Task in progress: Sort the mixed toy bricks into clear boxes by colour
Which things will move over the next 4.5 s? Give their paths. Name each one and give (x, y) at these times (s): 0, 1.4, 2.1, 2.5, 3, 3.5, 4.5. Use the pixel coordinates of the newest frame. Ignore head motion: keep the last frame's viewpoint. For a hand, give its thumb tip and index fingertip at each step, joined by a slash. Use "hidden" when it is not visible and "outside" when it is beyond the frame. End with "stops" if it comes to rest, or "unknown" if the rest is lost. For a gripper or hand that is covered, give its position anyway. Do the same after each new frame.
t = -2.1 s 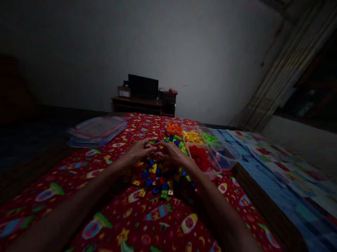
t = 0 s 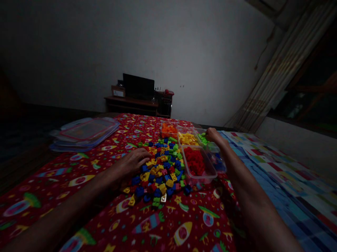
left hand: (150, 158)/(152, 159) (149, 157)/(151, 158) (148, 156)/(151, 158) (141, 150)/(146, 150) (132, 148)/(137, 148) (135, 150)/(138, 155) (136, 152)/(134, 158)
right hand: (206, 136)/(205, 136) (208, 137)/(207, 137) (174, 142)/(173, 142) (174, 136)/(172, 137) (171, 139)/(170, 138) (169, 144)/(168, 143) (171, 147)/(172, 151)

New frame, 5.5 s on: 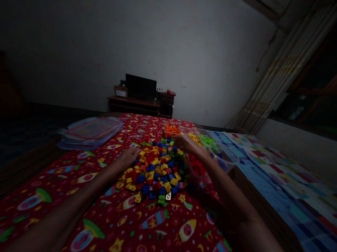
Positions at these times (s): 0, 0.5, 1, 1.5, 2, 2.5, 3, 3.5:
handful of green bricks: (175, 143) (173, 150) (172, 153) (173, 152) (200, 136) hidden hidden hidden
right hand: (176, 146)/(171, 142) (175, 153)/(170, 152) (171, 158)/(172, 156) (171, 158)/(172, 153) (197, 139)/(197, 137) (208, 132)/(207, 129) (172, 155)/(169, 155) (158, 164)/(155, 165)

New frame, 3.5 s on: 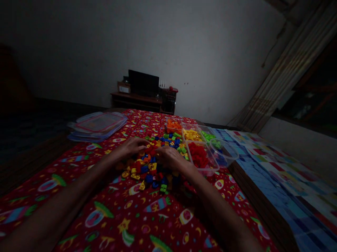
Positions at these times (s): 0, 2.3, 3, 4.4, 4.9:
bunch of yellow bricks: hidden (158, 147) (164, 149) (179, 144) (197, 128)
left hand: (149, 148)/(150, 146) (158, 138)/(161, 142) (158, 136)/(164, 139) (149, 144)/(152, 145) (149, 146)/(152, 146)
right hand: (160, 157)/(157, 158) (161, 153)/(159, 146) (165, 149)/(161, 147) (179, 145)/(176, 143) (196, 128)/(195, 126)

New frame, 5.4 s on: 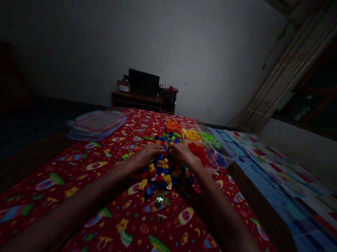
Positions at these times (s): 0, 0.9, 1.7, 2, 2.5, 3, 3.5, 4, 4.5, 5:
handful of yellow bricks: hidden hidden (160, 149) (161, 149) (189, 134) hidden hidden hidden hidden hidden
left hand: (159, 154)/(165, 153) (156, 165)/(160, 162) (164, 151)/(159, 155) (165, 152)/(158, 156) (160, 149)/(159, 147) (160, 149)/(161, 145) (134, 152)/(137, 145) (147, 165)/(148, 152) (159, 146)/(160, 142) (163, 158)/(165, 158)
right hand: (174, 151)/(169, 150) (166, 162)/(165, 161) (165, 152)/(161, 148) (161, 153)/(162, 148) (190, 134)/(190, 131) (175, 149)/(171, 145) (148, 188)/(141, 185) (166, 149)/(164, 145) (169, 154)/(169, 154) (184, 151)/(179, 146)

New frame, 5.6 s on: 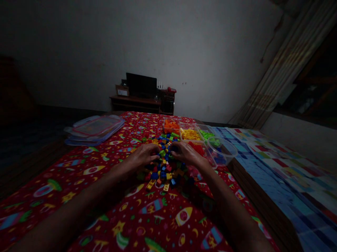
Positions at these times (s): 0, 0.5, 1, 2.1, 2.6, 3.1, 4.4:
left hand: (158, 156)/(159, 155) (157, 157)/(158, 155) (160, 153)/(160, 142) (165, 165)/(171, 163) (159, 159)/(160, 155) unknown
right hand: (173, 153)/(171, 151) (169, 159)/(165, 155) (171, 149)/(167, 145) (212, 137)/(211, 134) (176, 156)/(170, 152) (175, 151)/(172, 153) (178, 149)/(172, 146)

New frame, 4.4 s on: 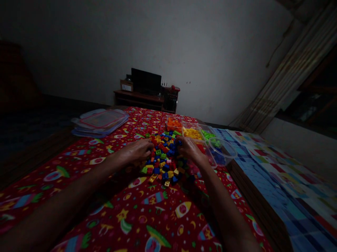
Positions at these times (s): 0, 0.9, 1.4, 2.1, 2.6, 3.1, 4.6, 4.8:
handful of blue bricks: (178, 143) (174, 151) (164, 148) (163, 150) (186, 135) (220, 150) hidden hidden
left hand: (149, 151)/(150, 154) (151, 159)/(152, 159) (164, 153)/(166, 145) (157, 150)/(162, 131) (163, 150)/(165, 128) (161, 149)/(166, 142) (147, 141)/(147, 136) (151, 143)/(151, 140)
right hand: (180, 147)/(175, 143) (176, 156)/(172, 155) (165, 148)/(163, 146) (166, 154)/(159, 145) (186, 139)/(182, 132) (222, 142)/(217, 137) (171, 144)/(173, 143) (158, 149)/(162, 146)

